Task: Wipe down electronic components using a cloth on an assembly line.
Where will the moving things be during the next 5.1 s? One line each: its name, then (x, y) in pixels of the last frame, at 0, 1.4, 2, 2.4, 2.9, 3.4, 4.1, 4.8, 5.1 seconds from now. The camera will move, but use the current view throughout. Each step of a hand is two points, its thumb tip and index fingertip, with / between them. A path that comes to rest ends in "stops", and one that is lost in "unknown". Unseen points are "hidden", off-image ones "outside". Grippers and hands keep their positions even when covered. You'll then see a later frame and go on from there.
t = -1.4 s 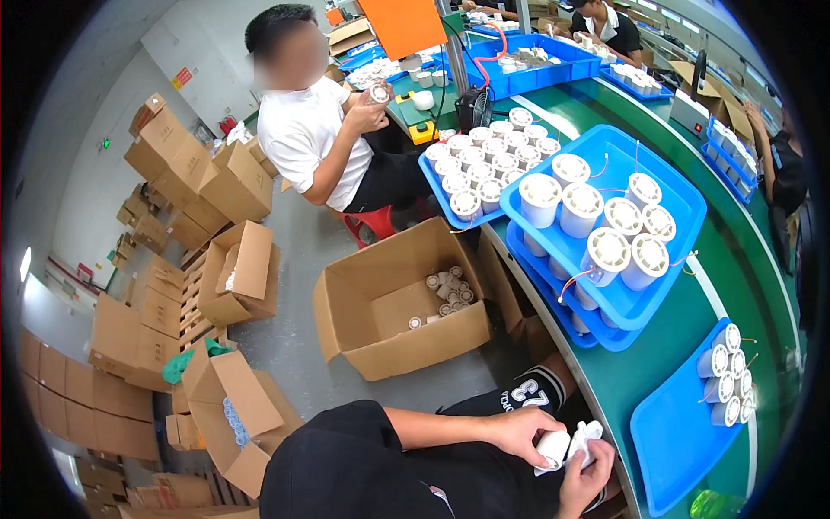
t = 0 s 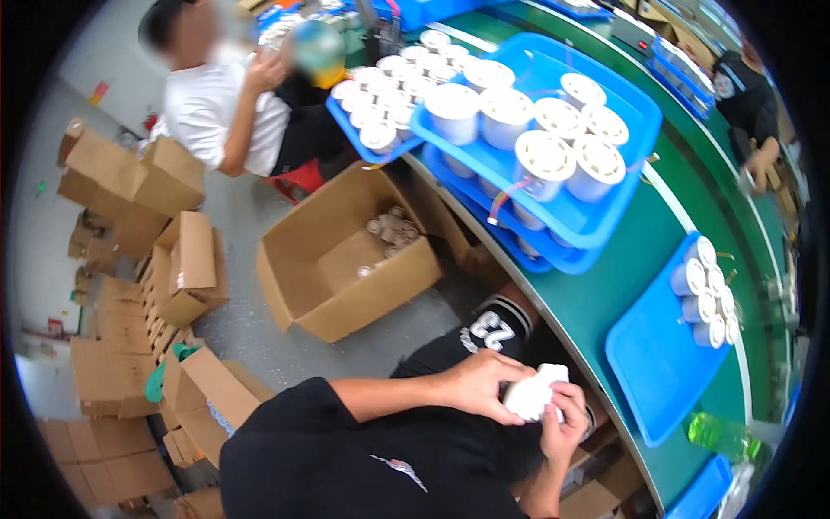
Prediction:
white cylindrical component with wire: (525, 398) (544, 382) (555, 396) (570, 400) (580, 405) (543, 404) (450, 357) (480, 375) (525, 392)
white cloth: (554, 381) (577, 375) (591, 390) (594, 404) (603, 418) (579, 399) (465, 346) (488, 356) (543, 380)
white cylindrical component with wire: (274, 39) (274, 39) (274, 39) (274, 39) (274, 39) (274, 39) (274, 39) (500, 300) (615, 419)
left hand: (515, 419)/(534, 384) (532, 414)/(566, 361) (528, 420)/(572, 377) (548, 434)/(585, 368) (558, 433)/(604, 377) (522, 424)/(564, 364) (446, 372)/(458, 334) (472, 385)/(491, 351) (519, 402)/(537, 380)
right hand: (546, 404)/(549, 395) (556, 408)/(566, 396) (531, 441)/(578, 408) (541, 426)/(589, 419) (584, 445)/(594, 433) (565, 425)/(570, 410) (423, 306)/(433, 255) (491, 340)/(543, 282) (574, 429)/(656, 417)

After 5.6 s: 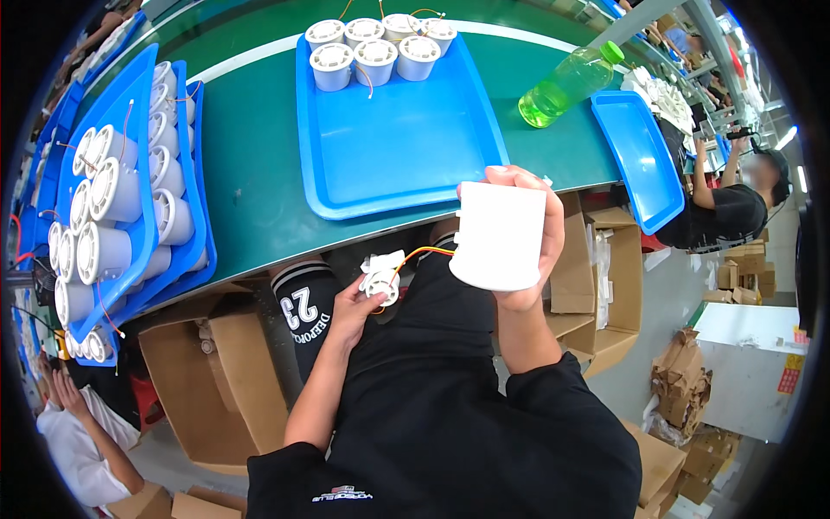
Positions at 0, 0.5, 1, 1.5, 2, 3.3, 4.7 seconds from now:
white cylindrical component with wire: (380, 288) (381, 289) (382, 289) (383, 289) (383, 290) (387, 287) (362, 281)
white cloth: (381, 265) (382, 265) (384, 265) (387, 265) (387, 266) (381, 266) (355, 258)
white cylindrical component with wire: (499, 236) (512, 203) (476, 181) (473, 173) (470, 176) (108, 438) (76, 373)
right hand: (477, 297)/(518, 176) (515, 266)/(514, 145) (480, 224)/(512, 148) (484, 219)/(519, 126) (479, 213)/(525, 128) (125, 430)/(106, 440) (77, 389)/(64, 388)

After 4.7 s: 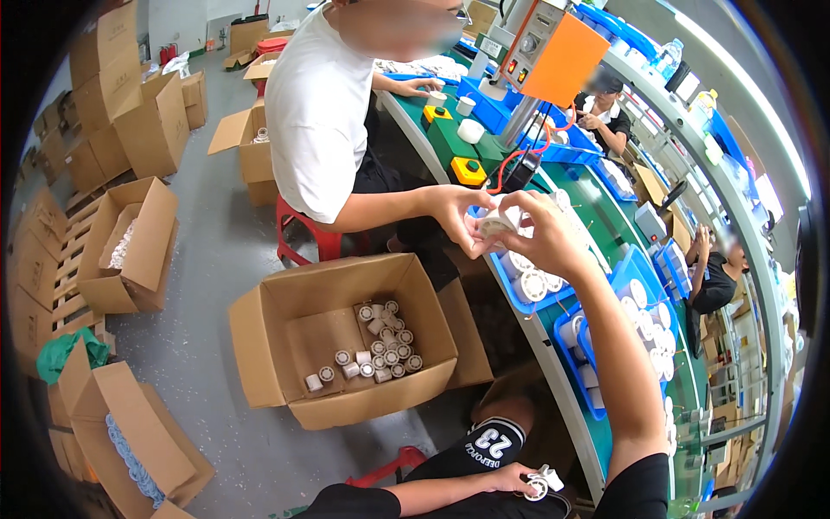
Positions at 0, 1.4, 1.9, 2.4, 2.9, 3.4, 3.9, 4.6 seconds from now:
white cylindrical component with wire: (534, 487) outside outside outside outside outside (590, 514) (595, 517)
white cloth: (551, 477) outside outside (599, 515) outside outside (597, 518) (599, 515)
white cylindrical component with wire: (495, 227) (410, 99) stops
left hand: (535, 494)/(544, 478) outside/(601, 511) outside/(609, 505) outside/(613, 508) outside/(608, 510) outside/(597, 512) (603, 502)/(580, 510) outside/(609, 504)
right hand: (504, 238)/(507, 211) outside outside outside/(594, 515) outside outside outside/(602, 517) outside/(601, 517)

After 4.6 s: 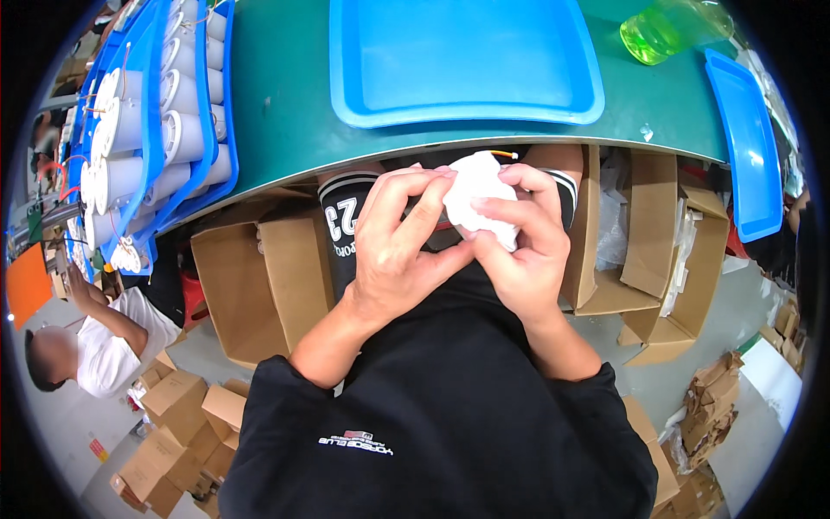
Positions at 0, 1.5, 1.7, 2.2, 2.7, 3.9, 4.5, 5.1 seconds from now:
white cylindrical component with wire: (472, 208) (438, 204) (431, 215) (427, 227) (451, 225) hidden (403, 211) (404, 185)
white cloth: (484, 192) (482, 194) (476, 174) (461, 181) (474, 184) (426, 199) (449, 190) (469, 220)
left hand: (461, 226)/(452, 173) (448, 260)/(405, 157) (440, 255)/(403, 152) (450, 259)/(417, 181) (465, 247)/(440, 197) (428, 240)/(401, 217) (423, 223)/(392, 188) (428, 208)/(389, 158)
right hand: (471, 231)/(485, 197) (485, 192)/(479, 171) (475, 197)/(478, 172) (457, 212)/(459, 193) (475, 207)/(472, 196) (435, 205)/(430, 189) (459, 178)/(454, 180) (476, 172)/(455, 158)

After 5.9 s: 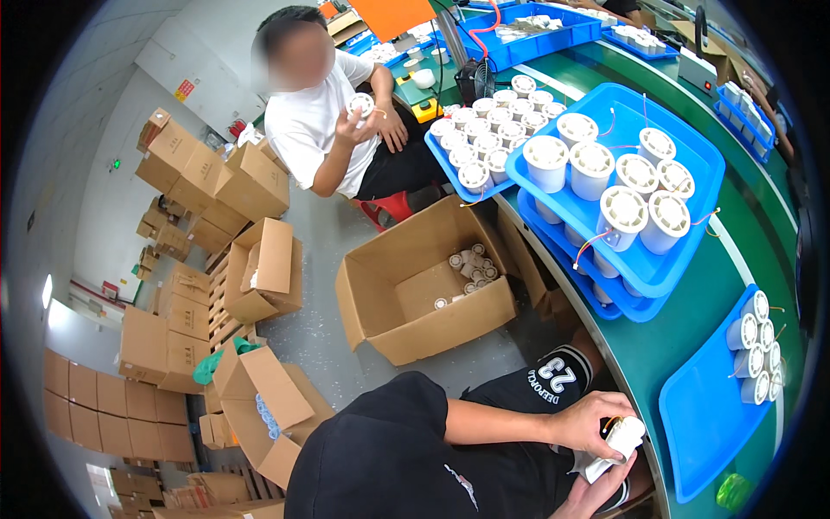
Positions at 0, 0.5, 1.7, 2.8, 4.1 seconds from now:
white cylindrical component with wire: (624, 437) (625, 433) (623, 415) (591, 440) (535, 383)
white cylindrical component with wire: (362, 106) (362, 106) (362, 106) (362, 106) (564, 88)
left hand: (614, 458)/(637, 422) (618, 453)/(637, 418) (617, 431)/(634, 400) (581, 451)/(611, 424) (524, 394)/(544, 365)
right hand: (633, 455)/(632, 435) (613, 462)/(621, 441) (618, 465)/(621, 440) (628, 463)/(636, 450) (606, 103)/(640, 97)

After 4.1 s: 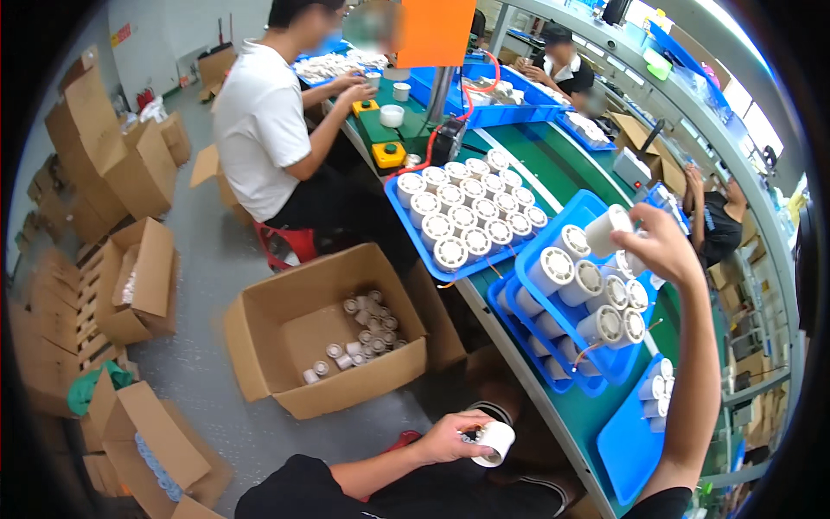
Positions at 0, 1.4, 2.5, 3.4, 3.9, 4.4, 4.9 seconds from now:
white cylindrical component with wire: (493, 444) (554, 498) (549, 483) (578, 449) (582, 477) (576, 476) (582, 469)
white cloth: hidden hidden (553, 507) (563, 485) (599, 478) (545, 514) (563, 496)
white cylindrical component with wire: (610, 230) (660, 431) stops
left hand: (486, 455)/(498, 428) (549, 505)/(563, 487) (543, 497)/(560, 473) (573, 466)/(589, 434) (576, 490)/(592, 459) (574, 498)/(584, 461) (578, 472)/(617, 453)
right hand: (616, 238)/(631, 232) (662, 435)/(669, 435) (562, 499)/(561, 488) (587, 468)/(585, 455) (586, 488)/(600, 485) (579, 482)/(581, 468) (582, 476)/(584, 464)

